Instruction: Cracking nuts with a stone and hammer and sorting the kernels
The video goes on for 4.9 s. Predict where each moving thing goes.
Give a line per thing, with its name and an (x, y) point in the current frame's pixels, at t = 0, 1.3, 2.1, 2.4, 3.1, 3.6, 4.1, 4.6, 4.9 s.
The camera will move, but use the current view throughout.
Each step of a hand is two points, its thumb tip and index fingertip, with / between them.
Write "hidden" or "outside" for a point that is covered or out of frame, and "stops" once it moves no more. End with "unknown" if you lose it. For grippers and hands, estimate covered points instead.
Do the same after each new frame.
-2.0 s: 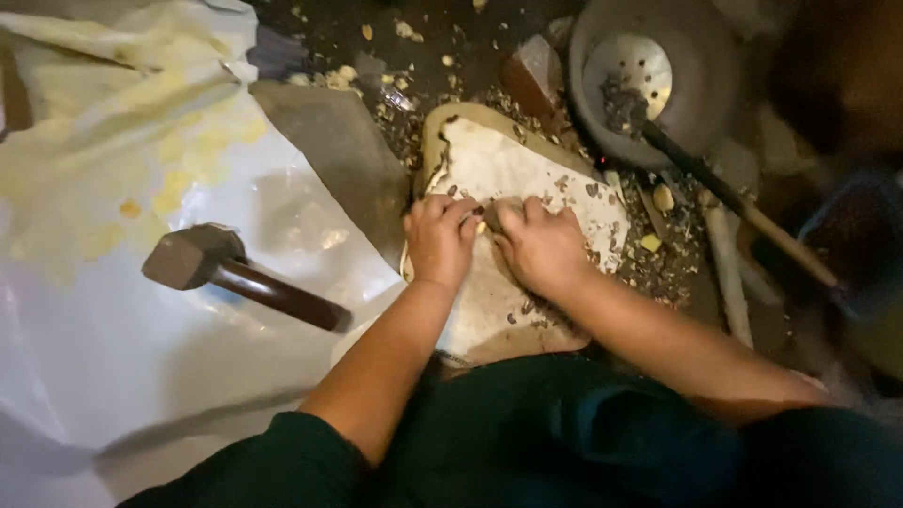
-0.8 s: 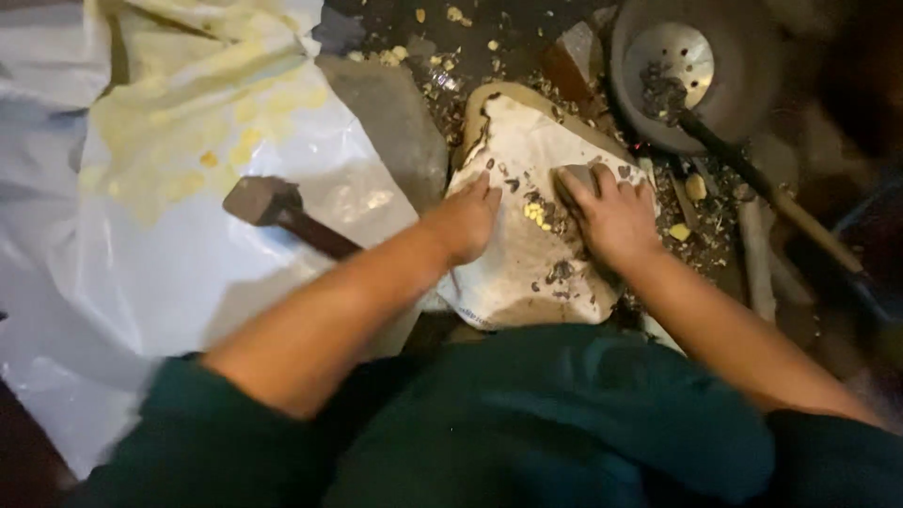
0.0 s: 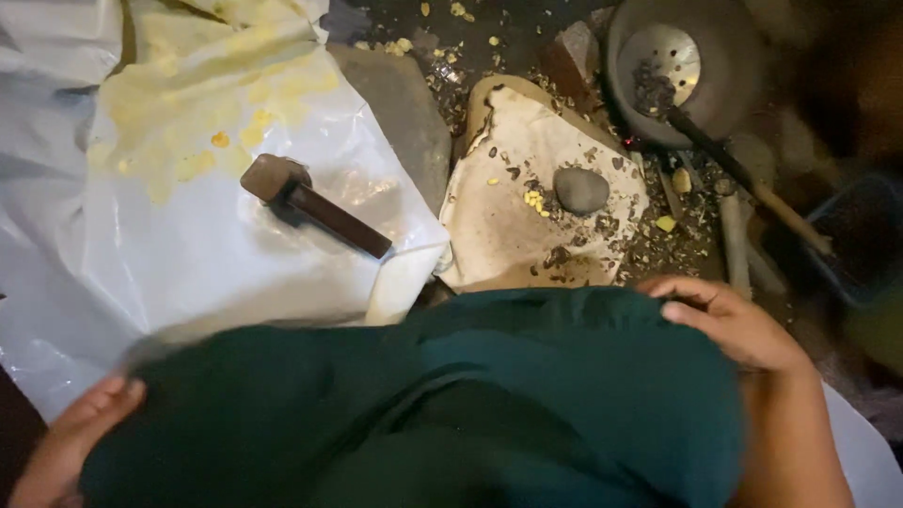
round grey stone: (580, 189) (592, 198) (615, 180) stops
square-headed hammer with brown handle: (306, 202) (306, 202) (306, 202) (306, 202) (306, 202) (306, 202) (306, 202) (306, 202) (292, 177)
handful of yellow kernels: (535, 200) (535, 200) (535, 200) (546, 199) (571, 196) (541, 194) (530, 193) hidden hidden
left hand: (132, 382)/(159, 369) (390, 183)/(397, 152) (517, 184)/(516, 177) (538, 205)/(541, 197) (518, 159)/(523, 169) (528, 165)/(545, 181) (534, 160)/(539, 174) (207, 132)/(216, 128) (236, 168)/(240, 157)
right hand: (665, 313)/(642, 308) (587, 229)/(587, 175) (563, 224)/(567, 211) (551, 216)/(547, 205) (566, 217)/(562, 212) (565, 196)/(565, 187) (551, 186)/(552, 170) (369, 185)/(377, 160) (301, 196)/(327, 173)

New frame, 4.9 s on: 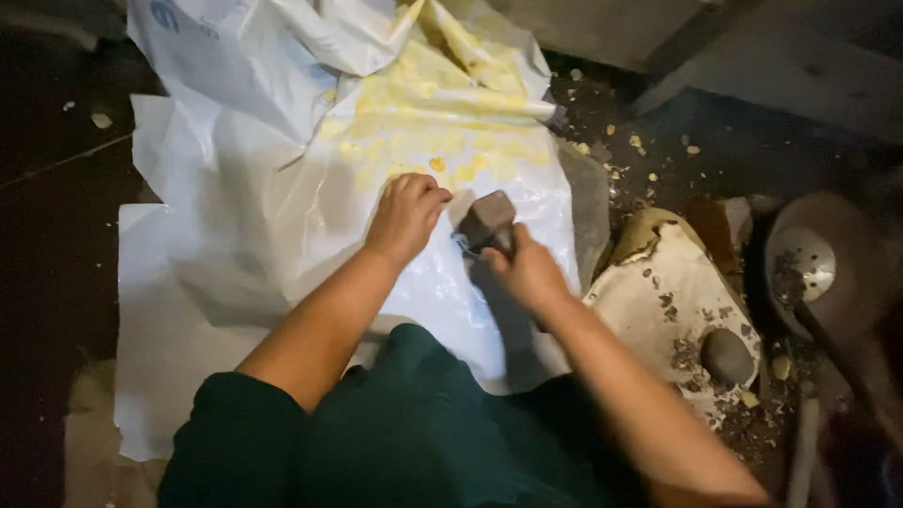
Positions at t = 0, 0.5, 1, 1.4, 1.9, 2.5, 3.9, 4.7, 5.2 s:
square-headed hammer with brown handle: (499, 240) (518, 242) (558, 212) (524, 242) (471, 239) (474, 236) (443, 242) (453, 223) (446, 222)
left hand: (436, 202)/(445, 195) (433, 218)/(437, 213) (435, 210)/(433, 200) (449, 228)/(442, 220) (405, 221)/(407, 219) (442, 306)/(417, 236) (398, 226)/(396, 225) (389, 224)/(387, 215) (392, 229)/(386, 223)
right hand: (485, 253)/(509, 242) (503, 259)/(529, 251) (530, 225)/(552, 222) (507, 259)/(532, 258) (459, 256)/(488, 242) (464, 251)/(493, 238) (447, 254)/(471, 232) (450, 248)/(476, 233) (442, 242)/(469, 235)

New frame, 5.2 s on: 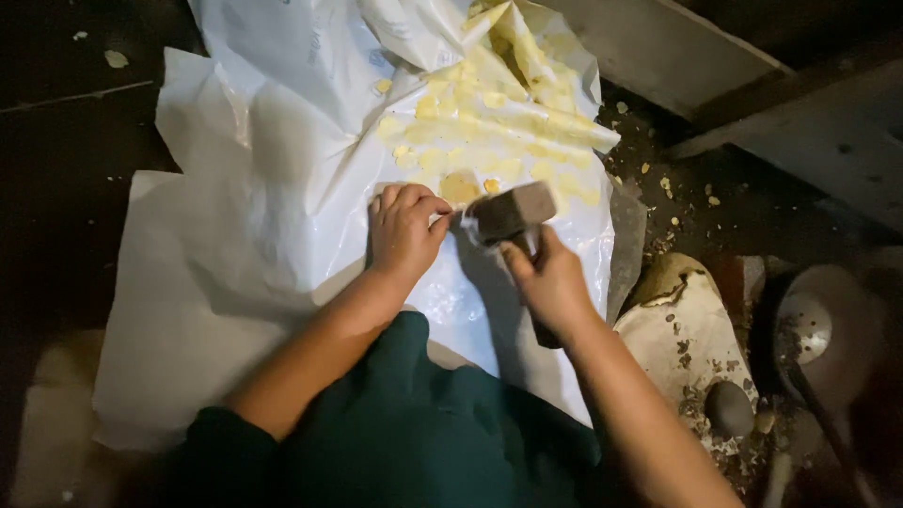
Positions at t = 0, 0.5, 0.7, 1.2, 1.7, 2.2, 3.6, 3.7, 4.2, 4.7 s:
square-headed hammer with brown handle: (521, 234) (492, 237) (502, 216) (509, 217) (486, 260) (521, 219) (467, 226) (473, 236) (468, 223) (543, 202)
left hand: (446, 220)/(443, 213) (432, 222)/(433, 208) (430, 224)/(431, 209) (449, 242)/(445, 230) (423, 215)/(423, 212) (420, 213)/(419, 211) (416, 227)/(409, 206) (406, 230)/(405, 211) (409, 235)/(410, 220) (432, 245)/(423, 237)
right hand: (506, 251)/(529, 250) (483, 248)/(509, 241) (489, 233)/(515, 230) (493, 232)/(517, 231) (477, 274)/(505, 265) (495, 244)/(523, 241) (470, 249)/(493, 235) (468, 251)/(494, 235) (467, 242)/(492, 231) (517, 236)/(533, 214)

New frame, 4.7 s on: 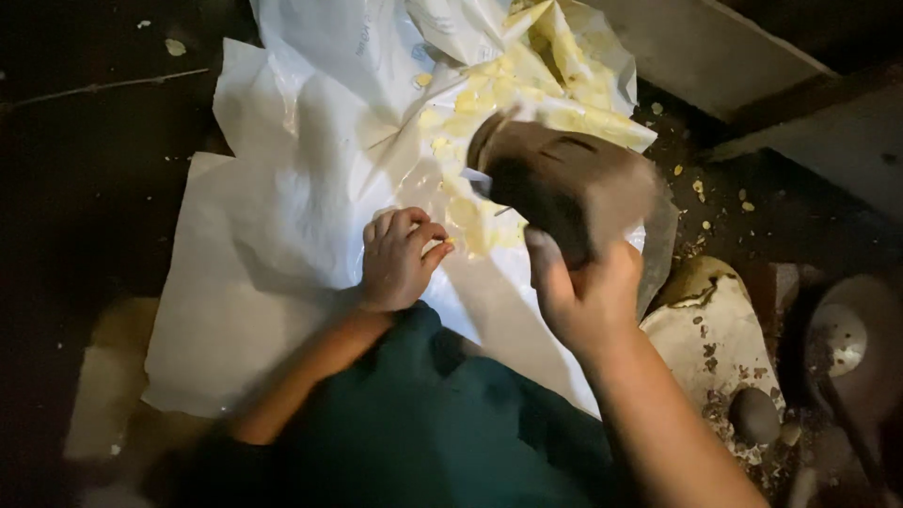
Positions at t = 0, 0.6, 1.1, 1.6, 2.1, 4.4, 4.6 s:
square-headed hammer with brown handle: (571, 212) (501, 231) (495, 240) (460, 237) (467, 225) (719, 404) (719, 404)
long-handled perforated ladle: (849, 423) (849, 423) (849, 423) (849, 423) (849, 423) outside outside
left hand: (451, 249)/(442, 240) (422, 230)/(423, 219) (423, 231)/(426, 200) (399, 228)/(398, 196) (392, 225)/(403, 199) (716, 456)/(718, 442) outside
right hand: (543, 245)/(560, 223) (482, 254)/(511, 246) (480, 258)/(505, 251) (454, 259)/(477, 247) (457, 250)/(483, 240) outside outside

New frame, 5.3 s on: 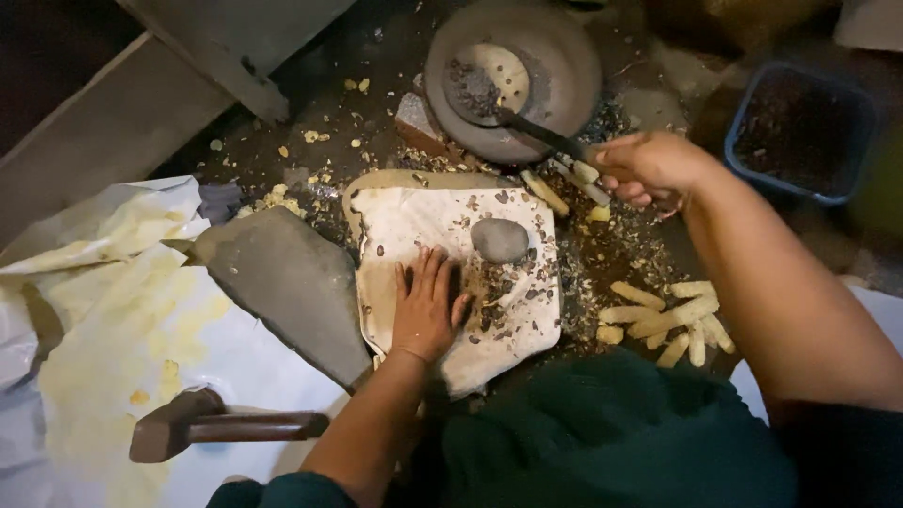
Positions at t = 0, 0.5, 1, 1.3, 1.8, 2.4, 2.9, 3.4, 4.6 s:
long-handled perforated ladle: (562, 144) (573, 138) (574, 145) (577, 151) (605, 121) (588, 155) (574, 154) (575, 146) (582, 124)
scoop of dark roasted nuts: (476, 90) (484, 91) (496, 85) (499, 100) (535, 68) (498, 127) (492, 106) (494, 99) (490, 50)
left hand: (469, 296)/(453, 261) (468, 296)/(451, 261) (467, 296)/(441, 255) (465, 296)/(444, 258) (462, 295)/(439, 258) (461, 296)/(439, 258) (459, 297)/(437, 259) (459, 297)/(438, 260) (441, 289)/(414, 252)
right hand: (606, 157)/(591, 154) (626, 152)/(611, 152) (632, 170)/(622, 159) (631, 174)/(624, 160) (660, 157)/(644, 144) (651, 169)/(629, 165) (641, 173)/(620, 161) (641, 170)/(618, 158) (656, 153)/(632, 138)

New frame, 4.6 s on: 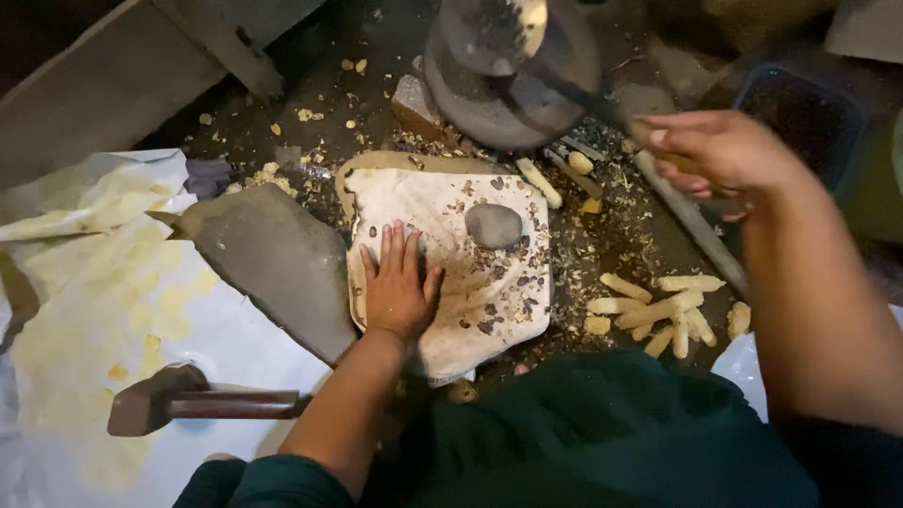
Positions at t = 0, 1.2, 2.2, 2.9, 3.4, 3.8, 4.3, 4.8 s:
long-handled perforated ladle: (590, 103) (532, 203) (833, 204) (808, 200) (827, 204) (825, 201) (819, 200) (814, 180)
scoop of dark roasted nuts: (498, 25) (434, 237) stops
scoop of dark brown nuts: hidden hidden hidden hidden hidden (853, 118) (849, 115) (835, 86)
left hand: (438, 269)/(412, 231) (456, 272)/(399, 222) (466, 264)/(424, 215) stops
right hand: (662, 137)/(638, 122) (631, 275)/(609, 240) (799, 256)/(825, 240) (807, 234)/(798, 235) (827, 239)/(817, 235) (819, 240)/(796, 248) (813, 244)/(806, 234) (814, 231)/(804, 216)

